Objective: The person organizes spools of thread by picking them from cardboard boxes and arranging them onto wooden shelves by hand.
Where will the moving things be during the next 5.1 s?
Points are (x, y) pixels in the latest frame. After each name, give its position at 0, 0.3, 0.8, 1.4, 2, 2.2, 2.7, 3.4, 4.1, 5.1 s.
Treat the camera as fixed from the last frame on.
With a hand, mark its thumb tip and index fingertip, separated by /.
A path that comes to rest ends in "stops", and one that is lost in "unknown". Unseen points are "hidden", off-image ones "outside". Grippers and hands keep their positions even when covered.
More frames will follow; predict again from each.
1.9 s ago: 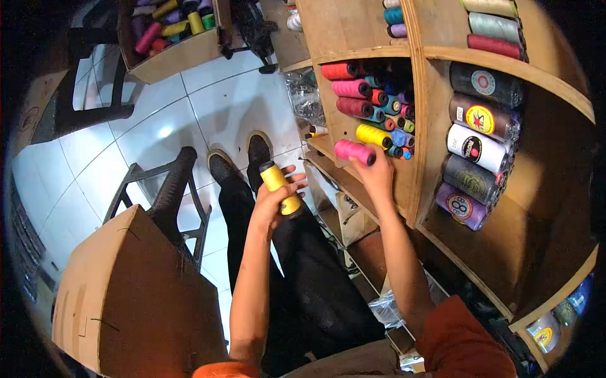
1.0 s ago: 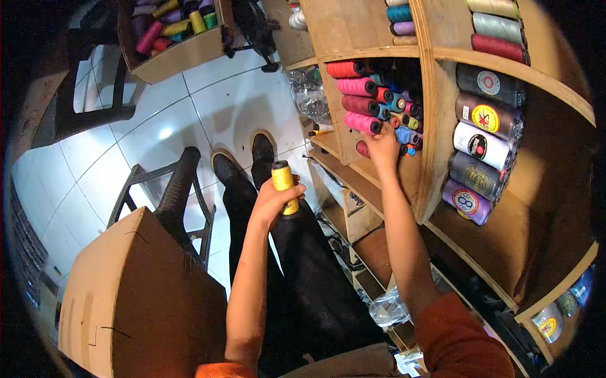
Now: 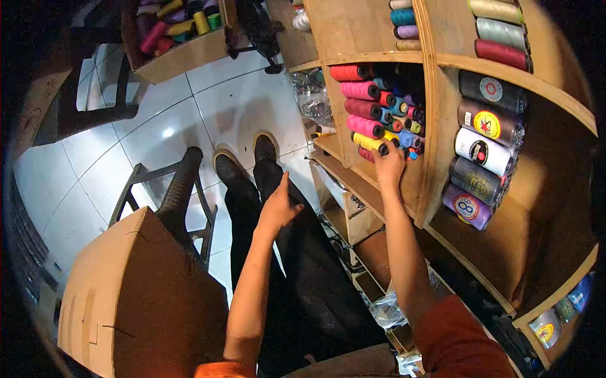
teal thread spool: hidden hidden hidden hidden hidden (174, 23) (187, 0) (288, 134) (358, 193) (373, 180)
yellow thread spool: (201, 23) (201, 23) (201, 23) (201, 23) (202, 20) (203, 17) (195, 2) (256, 128) (294, 183) (271, 185)
large pink thread spool: (152, 37) (152, 37) (152, 37) (154, 39) (151, 44) (150, 42) (151, 14) (228, 116) (272, 133) (286, 152)
red thread spool: (164, 44) (164, 44) (164, 44) (161, 34) (160, 37) (159, 34) (164, 30) (241, 164) (262, 186) (245, 169)
left hand: (301, 208)/(286, 171) (292, 196)/(277, 162) (172, 46)/(168, 44) (171, 47)/(152, 33) (171, 50)/(148, 41) (166, 47)/(150, 36) (169, 22)/(162, 18) (229, 168)/(249, 123) (254, 200)/(290, 150) (260, 190)/(286, 143)
right hand: (374, 149)/(385, 139) (377, 150)/(391, 140) (236, 87)/(242, 76) (188, 33)/(186, 19) (184, 39)/(185, 19) (178, 34)/(189, 13) (202, 12)/(199, 16) (280, 172)/(282, 124) (337, 227)/(335, 181) (363, 182)/(372, 173)

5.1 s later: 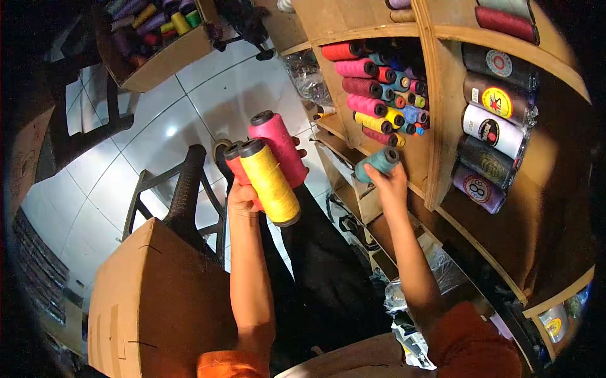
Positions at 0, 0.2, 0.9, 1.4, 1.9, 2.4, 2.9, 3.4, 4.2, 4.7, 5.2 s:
teal thread spool: (377, 164) (375, 151) (370, 142) stops
yellow thread spool: (269, 183) (267, 186) (274, 189) (275, 186) (319, 172) (472, 21) hidden hidden hidden hidden hidden
large pink thread spool: (278, 148) (276, 154) (278, 157) (278, 156) (286, 132) (330, 20) hidden hidden hidden hidden hidden
red thread spool: (241, 170) (239, 175) (248, 178) (251, 179) (277, 177) (268, 124) (44, 95) hidden hidden hidden hidden
left hand: (254, 195)/(278, 138) (251, 198)/(266, 154) (259, 199)/(272, 160) (262, 196)/(273, 159) (301, 187)/(291, 135) (325, 149)/(289, 45) (105, 93)/(154, 4) (139, 18)/outside unknown
right hand: (367, 166)/(376, 156) (364, 152)/(380, 145) (369, 147)/(386, 144) (363, 151)/(383, 141) (319, 205)/(314, 158) (454, 58)/(448, 17) unknown

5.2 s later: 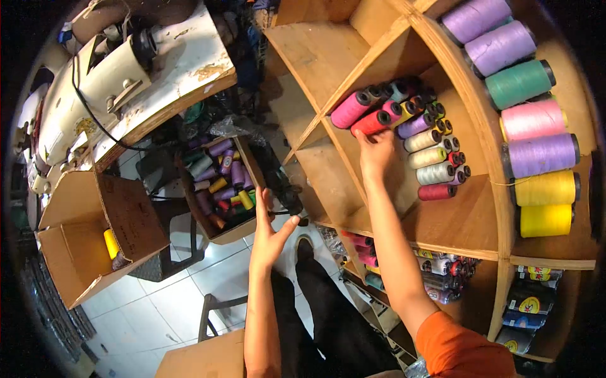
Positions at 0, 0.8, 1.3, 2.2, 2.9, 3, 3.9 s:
yellow thread spool: (246, 199) (243, 198) (241, 201) (246, 200) (255, 243) (263, 240) (409, 129)
light purple thread spool: (238, 174) (238, 174) (238, 174) (233, 193) (241, 242) (244, 245) (255, 256)
light purple thread spool: (205, 202) (205, 202) (205, 202) (212, 199) (253, 222) (253, 225) (266, 239)
left hand: (297, 219)/(257, 186) (223, 215)/(217, 218) (225, 218)/(219, 216) (215, 197)/(213, 198) (229, 253)/(244, 226) (233, 251)/(246, 223) (243, 259)/(250, 224)
right hand: (359, 129)/(373, 132) (243, 206)/(247, 199) (234, 200)/(241, 193) (233, 200)/(238, 189) (251, 254)/(254, 234) (255, 253)/(260, 237) (393, 136)/(404, 137)

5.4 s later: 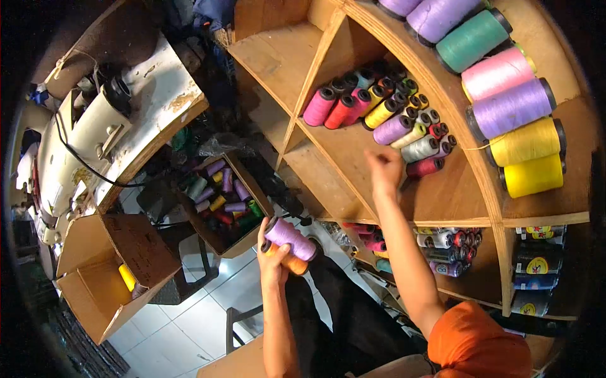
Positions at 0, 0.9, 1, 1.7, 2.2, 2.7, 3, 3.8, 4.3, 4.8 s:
light purple thread spool: (290, 239) (368, 134) (367, 127) (371, 122) stops
orange thread spool: (287, 259) (285, 258) (284, 260) (285, 247) (362, 146) (353, 125) stops
purple thread spool: (205, 195) (205, 195) (205, 195) (205, 195) (205, 195) (205, 195) (205, 195) (205, 195) (202, 201) (207, 209)
left hand: (290, 246)/(268, 219) (295, 249)/(282, 225) (294, 251)/(283, 228) (289, 232)/(282, 217) (333, 197)/(294, 160) (260, 266)/(258, 253) (225, 229)/(216, 224) (210, 202)/(203, 190) (215, 205)/(210, 191) (218, 209)/(208, 200)
right hand: (363, 155)/(372, 155) (384, 133)/(363, 133) (382, 127)/(364, 125) (354, 162)/(347, 163) (353, 157)/(362, 150) (344, 148)/(356, 149) (258, 225)/(259, 210) (233, 205)/(238, 191) (229, 203)/(242, 187) (230, 207)/(244, 190)

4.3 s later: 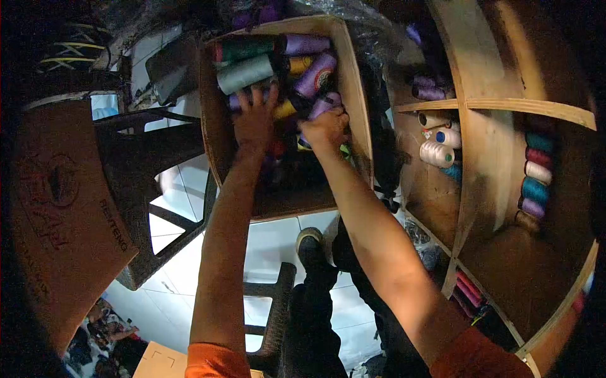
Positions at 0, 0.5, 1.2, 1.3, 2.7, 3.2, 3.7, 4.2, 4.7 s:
light purple thread spool: (326, 107) (321, 113) (337, 164) (353, 200) hidden hidden hidden hidden hidden
light purple thread spool: (309, 135) (304, 138) (321, 147) (329, 170) hidden hidden hidden (576, 244) hidden
purple thread spool: (248, 97) (252, 120) (284, 192) (295, 215) hidden hidden hidden hidden hidden
yellow spool with black ends: (284, 110) (288, 117) (290, 141) (279, 177) hidden hidden hidden hidden hidden
left hand: (270, 113)/(273, 85) (273, 126)/(260, 100) (298, 150)/(282, 124) (284, 187)/(288, 157) unknown
right hand: (300, 123)/(341, 107) (298, 132)/(339, 114) (322, 174)/(320, 153) (330, 224)/(325, 188) unknown

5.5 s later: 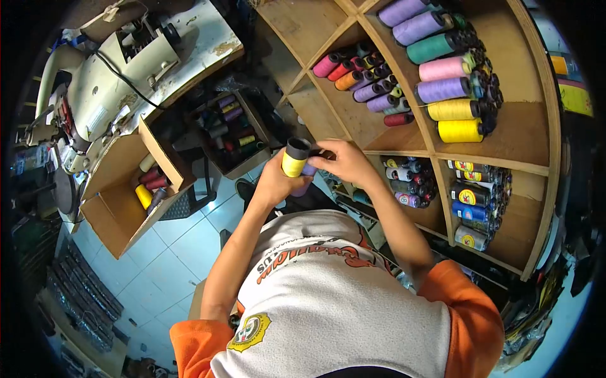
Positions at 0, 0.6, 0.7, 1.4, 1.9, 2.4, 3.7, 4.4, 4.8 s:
purple thread spool: (305, 176) (391, 115) (388, 113) (387, 115) (388, 114) (388, 114) (388, 114) (388, 114) hidden
yellow spool with black ends: (294, 159) (239, 179) (232, 183) (258, 178) (313, 139) (390, 126) (386, 126) (375, 127) hidden
left hand: (310, 180)/(303, 155) (259, 193)/(250, 176) (253, 195)/(244, 181) (268, 178)/(266, 171) (281, 166)/(269, 149) (242, 186)/(243, 178) (231, 196)/(232, 191) (218, 175)/(214, 165) (229, 285)/(227, 283)
right hand: (312, 161)/(308, 143) (396, 107)/(398, 107) (395, 103)/(398, 104) (391, 104)/(396, 101) (330, 146)/(335, 139) (400, 114)/(404, 114) (398, 122)/(406, 117) (279, 186)/(276, 178) (271, 186)/(267, 179)

